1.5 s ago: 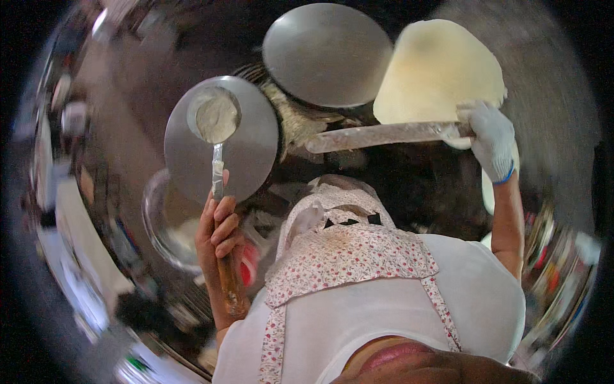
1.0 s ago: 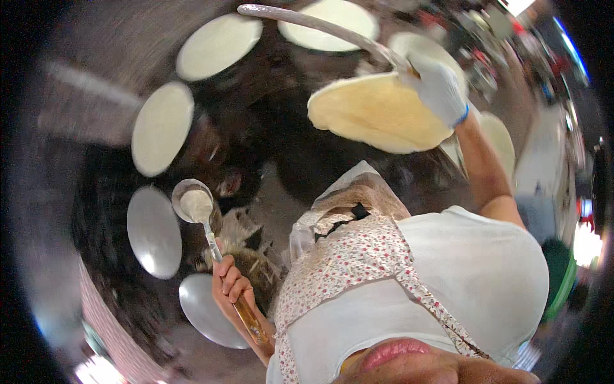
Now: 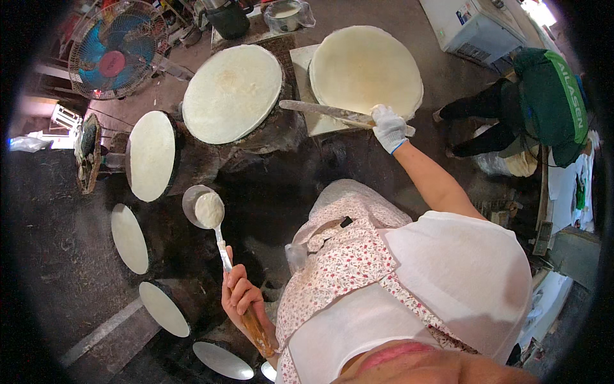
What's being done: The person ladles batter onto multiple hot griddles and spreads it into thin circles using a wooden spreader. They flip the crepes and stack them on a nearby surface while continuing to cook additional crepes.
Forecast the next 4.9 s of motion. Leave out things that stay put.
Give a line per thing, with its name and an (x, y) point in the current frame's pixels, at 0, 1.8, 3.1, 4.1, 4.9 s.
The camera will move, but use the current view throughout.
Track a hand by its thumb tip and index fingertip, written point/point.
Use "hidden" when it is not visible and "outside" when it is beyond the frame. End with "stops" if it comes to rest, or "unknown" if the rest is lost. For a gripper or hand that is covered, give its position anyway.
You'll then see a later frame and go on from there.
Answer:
metal ladle with wooden handle: (219, 234) (444, 246) (407, 223) (474, 262) (312, 368)
long flat wooden spreader: (341, 115) (367, 242) (397, 218) (472, 305) (221, 307)
left hand: (222, 275)/(226, 250) (443, 239)/(441, 246) (409, 220)/(406, 215) (480, 251)/(488, 243) (332, 362)/(348, 363)
right hand: (376, 124)/(375, 114) (335, 195)/(336, 215) (392, 208)/(388, 212) (436, 245)/(448, 275) (235, 242)/(219, 268)

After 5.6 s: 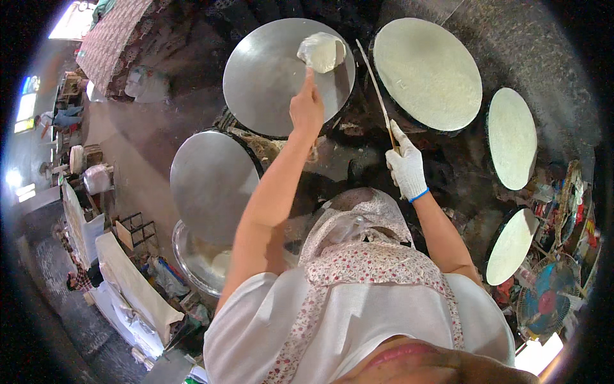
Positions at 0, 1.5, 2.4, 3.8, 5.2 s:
metal ladle with wooden handle: (312, 69) (205, 161) (221, 176) (250, 182) (223, 122)
long flat wooden spreader: (379, 96) (327, 61) (306, 51) (295, 38) (288, 85)
left hand: (314, 87)/(307, 65) (223, 197)/(208, 172) (249, 214)/(226, 189) (282, 208)/(256, 193) (243, 139)/(227, 128)
right hand: (390, 155)/(391, 125) (326, 91)/(333, 80) (315, 81)/(317, 71) (322, 67)/(312, 60) (326, 78)/(313, 71)

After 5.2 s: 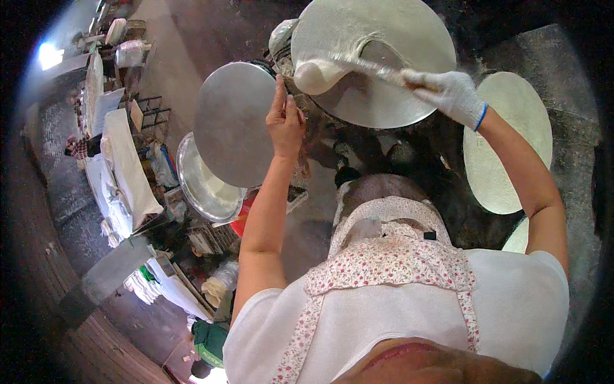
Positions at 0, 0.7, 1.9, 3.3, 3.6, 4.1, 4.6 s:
metal ladle with wooden handle: (278, 69) (225, 155) (187, 179) (244, 185) (242, 179) (232, 174) (235, 132)
long flat wooden spreader: (369, 68) (427, 57) (307, 89) (403, 74) (418, 116) (401, 81) (410, 85)
left hand: (291, 98)/(281, 78) (244, 179)/(235, 144) (207, 210)/(190, 184) (261, 229)/(241, 190) (256, 221)/(241, 186) (246, 216)/(232, 182) (242, 171)/(238, 135)
right hand: (413, 88)/(405, 71) (436, 127)/(437, 97) (317, 129)/(324, 120) (405, 122)/(407, 105) (396, 157)/(407, 141) (402, 109)/(407, 98) (393, 126)/(400, 112)

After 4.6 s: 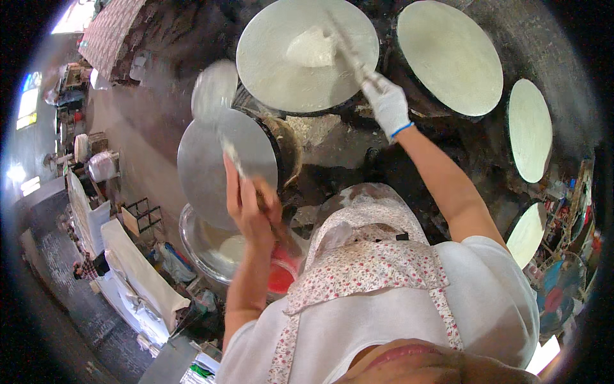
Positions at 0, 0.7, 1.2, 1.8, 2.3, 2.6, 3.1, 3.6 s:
metal ladle with wooden handle: (227, 144) (279, 103) (215, 188) (234, 165) (210, 147) (180, 213) (209, 252) (212, 267)
long flat wooden spreader: (351, 53) (325, 65) (358, 52) (296, 120) (273, 155) (269, 147) (234, 151) (242, 141)
left hand: (247, 175)/(231, 150) (271, 117)/(262, 129) (216, 212)/(216, 218) (237, 176)/(239, 162) (220, 163)/(208, 146) (199, 222)/(184, 212) (232, 270)/(213, 258) (238, 281)/(217, 272)
right hand: (358, 91)/(357, 80) (360, 91)/(356, 85) (371, 94)/(369, 79) (325, 161)/(322, 133) (297, 197)/(297, 175) (280, 179)/(279, 161) (261, 176)/(260, 159) (262, 167)/(258, 151)

